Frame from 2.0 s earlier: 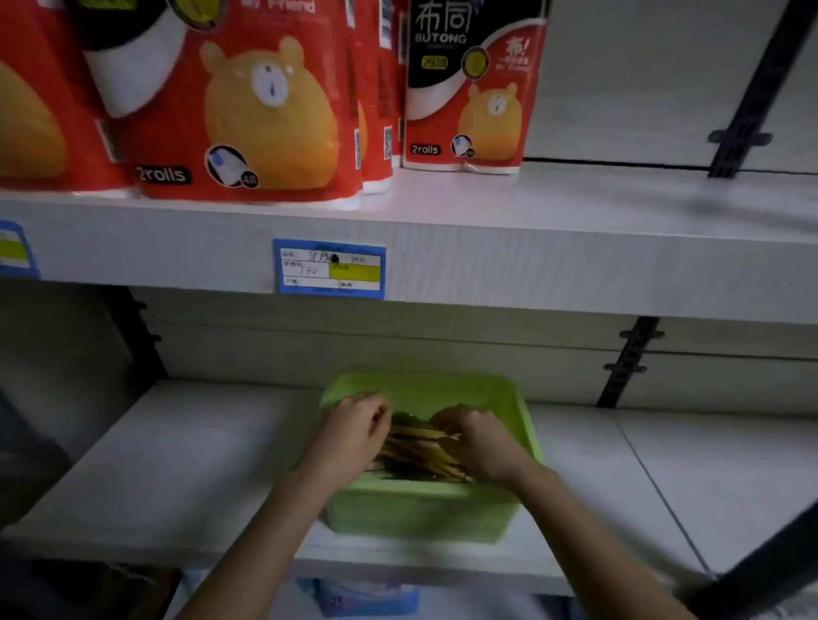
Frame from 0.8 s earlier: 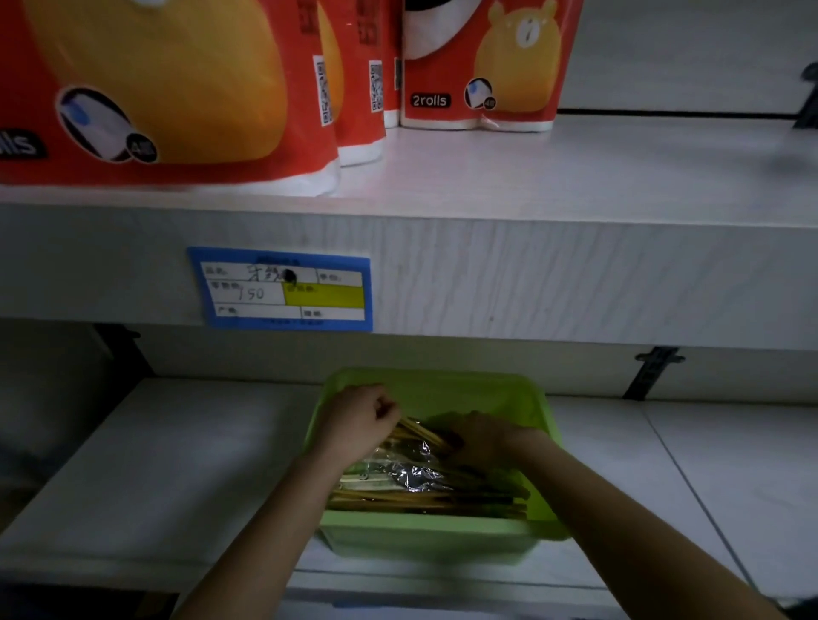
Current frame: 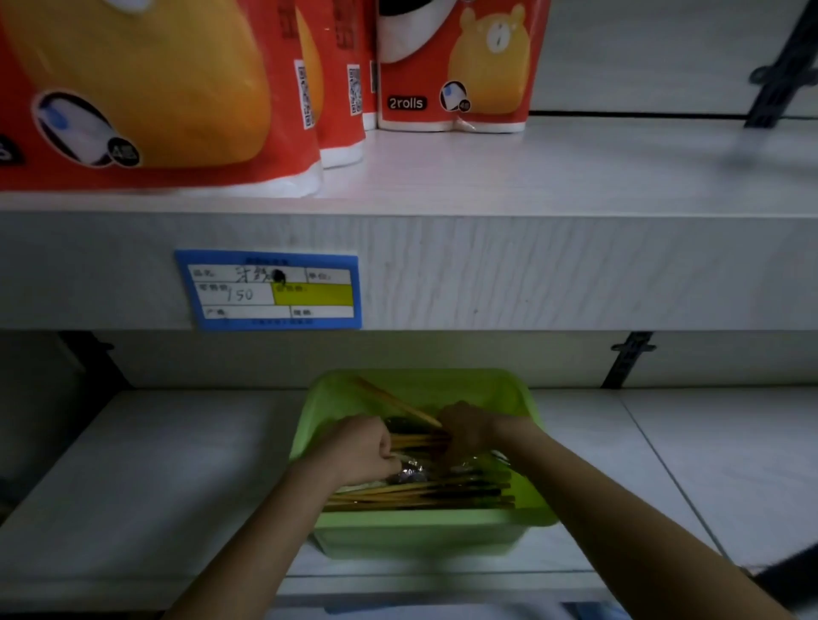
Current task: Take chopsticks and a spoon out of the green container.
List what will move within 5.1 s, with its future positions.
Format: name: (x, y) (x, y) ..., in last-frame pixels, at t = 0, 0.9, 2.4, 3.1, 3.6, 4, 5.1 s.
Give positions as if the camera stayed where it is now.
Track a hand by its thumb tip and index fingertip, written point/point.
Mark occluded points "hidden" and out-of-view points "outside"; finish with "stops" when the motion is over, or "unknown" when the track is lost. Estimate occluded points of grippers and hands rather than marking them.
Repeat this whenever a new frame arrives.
bunch of golden wooden chopsticks: (422, 436) (467, 401) (460, 400) (571, 452) outside outside outside
plastic-wrapped spoons: (412, 470) (436, 484) (414, 437) (383, 416) (570, 592) outside outside
left hand: (396, 457)/(377, 464) (424, 489)/(428, 467) (408, 460)/(412, 452) (418, 395)/(405, 411) (570, 541)/(557, 567) outside outside
right hand: (436, 461)/(441, 436) (476, 414)/(489, 418) (473, 412)/(489, 418) (542, 435)/(542, 455) outside outside outside

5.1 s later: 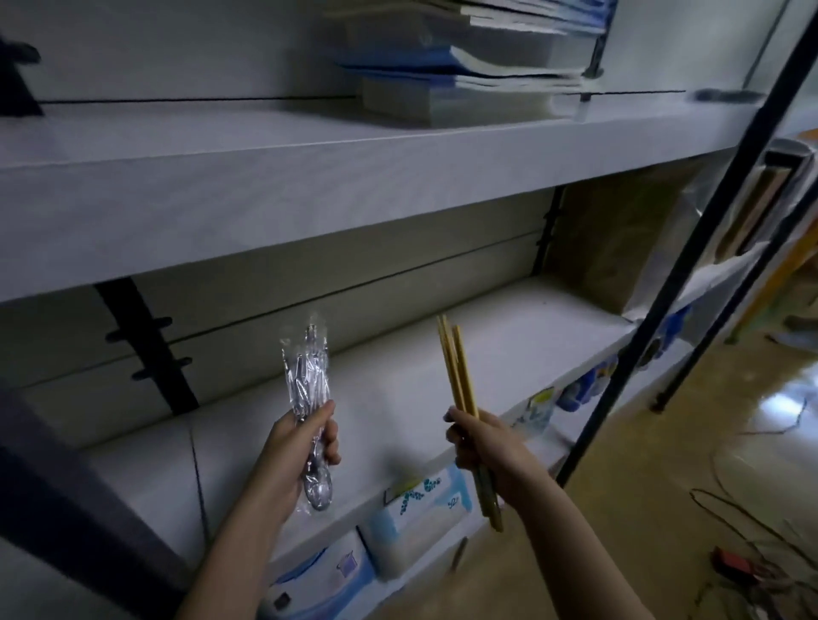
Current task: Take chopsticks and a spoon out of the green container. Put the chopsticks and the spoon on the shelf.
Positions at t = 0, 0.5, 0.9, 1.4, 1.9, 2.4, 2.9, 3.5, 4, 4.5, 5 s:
bunch of golden wooden chopsticks: (469, 419) (386, 396) (365, 398) (355, 386) stops
plastic-wrapped spoons: (311, 415) (317, 415) (333, 411) (427, 367) (513, 326) (525, 317) (525, 317) hidden hidden hidden hidden
left hand: (335, 404)/(331, 416) (316, 412)/(325, 426) (329, 417)/(345, 436) (421, 371)/(426, 379) (503, 333)/(506, 336) (488, 347)/(489, 353) outside unknown
right hand: (448, 409)/(442, 420) (386, 392)/(385, 395) (383, 394)/(375, 382) (474, 360)/(458, 349) (574, 322)/(562, 324) (554, 316)/(542, 318) (469, 432)/(452, 443) outside outside outside outside

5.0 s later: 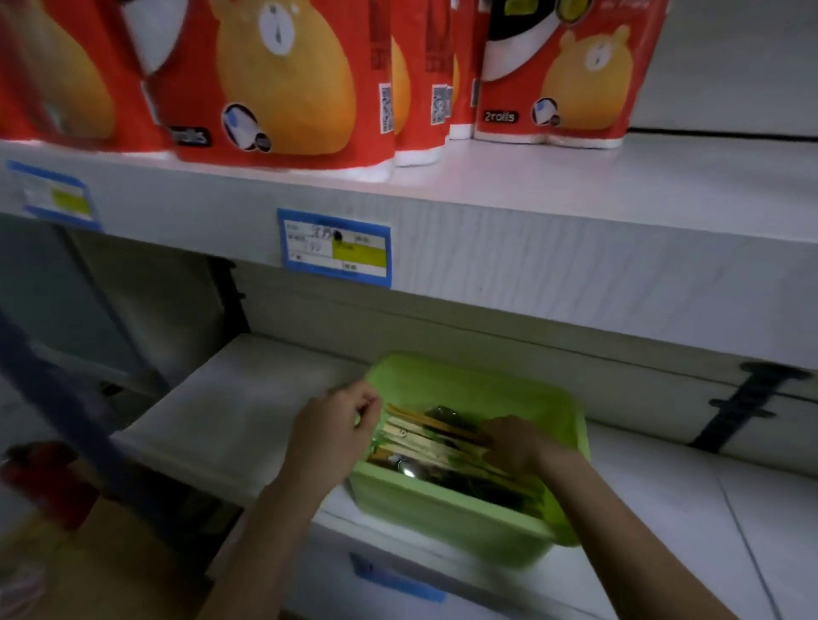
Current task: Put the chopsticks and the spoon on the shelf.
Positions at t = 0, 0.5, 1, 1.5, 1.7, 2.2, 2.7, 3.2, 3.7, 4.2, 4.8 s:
bunch of pale wrapped chopsticks: (435, 445) (435, 445) (470, 433) (453, 434) (457, 426) (464, 421) (471, 425) (470, 425) (467, 425) (472, 414) (585, 416)
small bunch of slim metal spoons: hidden (433, 455) (433, 455) (433, 455) (445, 452) (455, 468) (456, 468) (451, 469) (458, 453) (456, 448) (409, 341)
left hand: (377, 397)/(376, 407) (430, 421)/(419, 429) (437, 436)/(423, 439) (431, 456)/(432, 445) (441, 465)/(444, 440) (441, 483)/(451, 461) (445, 483)/(448, 475) (432, 471)/(438, 465) (440, 470)/(450, 464) (437, 468)/(431, 465) (419, 392)/(407, 404)
right hand: (484, 445)/(478, 438) (484, 463)/(491, 437) (483, 436)/(495, 431) (482, 461)/(486, 427) (479, 436)/(491, 420) (496, 420)/(512, 415) (504, 428)/(518, 425) (511, 430)/(518, 426) (509, 432)/(515, 425) (497, 431)/(513, 427) (585, 472)/(581, 478)

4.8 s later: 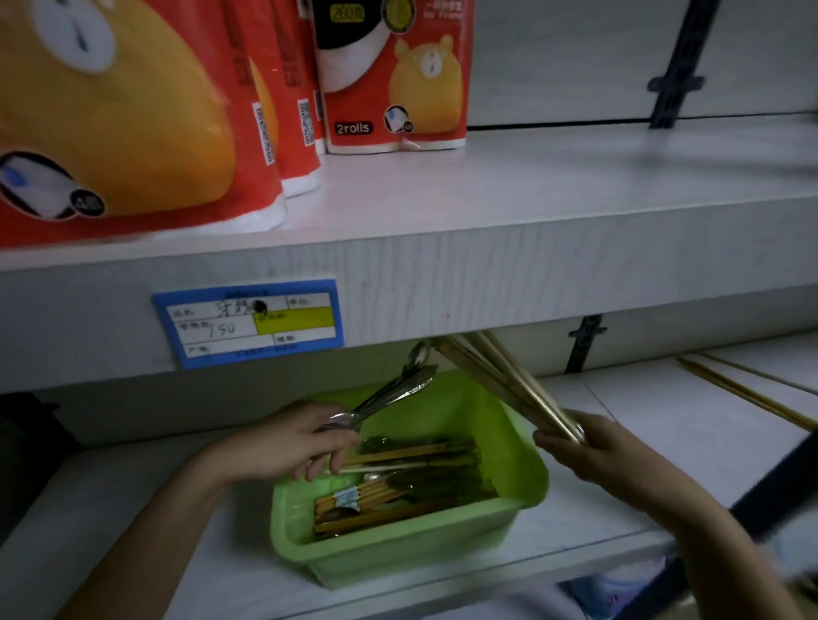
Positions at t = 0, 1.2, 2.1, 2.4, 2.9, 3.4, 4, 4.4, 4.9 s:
bunch of pale wrapped chopsticks: (524, 390) outside outside (802, 390) (734, 410) (712, 395) stops
small bunch of slim metal spoons: (381, 396) outside outside outside outside outside outside outside outside
left hand: (358, 431)/(350, 450) outside outside (813, 400)/outside outside outside outside outside outside
right hand: (533, 437)/(531, 443) outside outside outside (792, 402)/(775, 391) outside outside outside outside

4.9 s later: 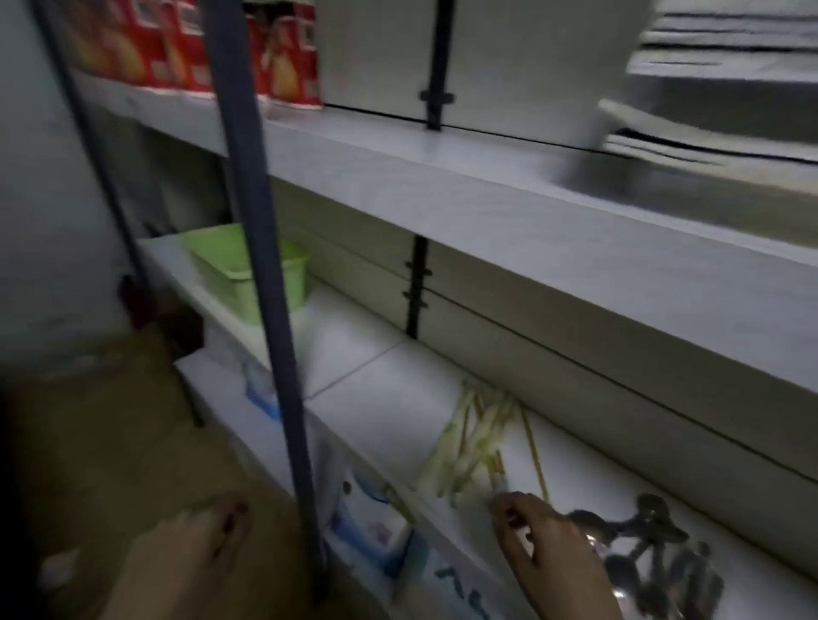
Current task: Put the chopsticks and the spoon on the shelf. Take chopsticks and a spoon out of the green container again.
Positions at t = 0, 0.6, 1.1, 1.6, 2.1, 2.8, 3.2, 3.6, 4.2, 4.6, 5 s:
left hand: (257, 488)/(265, 495) outside (33, 361)/(37, 361) (102, 263)/(104, 261) (203, 216)/(207, 226) (258, 264)/(255, 265) (237, 269)/(242, 268) (240, 263)/(241, 262) (237, 269)/(240, 266) (242, 269)/(255, 263) (238, 265)/(232, 263)
right hand: (484, 516)/(479, 522) (175, 412)/(159, 410) (195, 356)/(183, 346) (229, 262)/(220, 256) (262, 250)/(263, 253) (278, 272)/(288, 277) (264, 275)/(283, 273) (264, 263)/(278, 268) (259, 262)/(275, 268) (258, 258)/(264, 271) (255, 267)/(266, 275)

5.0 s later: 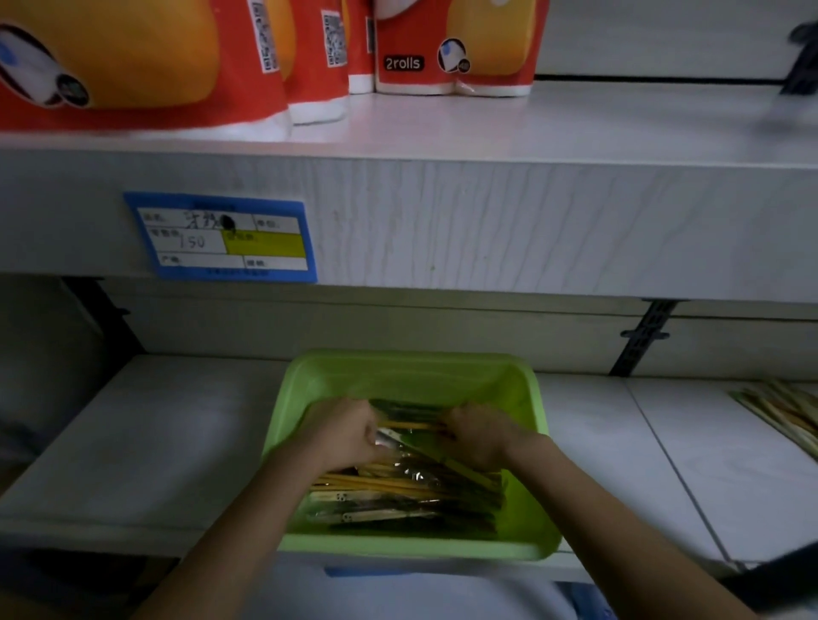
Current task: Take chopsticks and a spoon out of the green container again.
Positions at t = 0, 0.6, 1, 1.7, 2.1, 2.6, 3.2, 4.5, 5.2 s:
bundle of wooden chopsticks with label: (403, 470) (410, 473) (403, 452) (405, 412) (405, 400) (405, 406) (404, 402) (405, 367) (489, 408)
bunch of large metal spoons: hidden hidden hidden (398, 470) (398, 470) (395, 477) (407, 453) (422, 421) (643, 524)
left hand: (395, 448)/(373, 450) (380, 464)/(393, 452) (395, 459)/(383, 458) (399, 417)/(394, 410) (398, 407)/(390, 401) (399, 409)/(389, 401) (396, 407)/(388, 401) (393, 377)/(379, 373) (467, 451)/(446, 454)
right hand: (437, 430)/(443, 427) (436, 438)/(425, 431) (407, 417)/(414, 427) (428, 478)/(429, 461) (417, 448)/(415, 434) (410, 462)/(413, 454) (389, 464)/(411, 439) (424, 418)/(431, 412) (614, 505)/(594, 522)

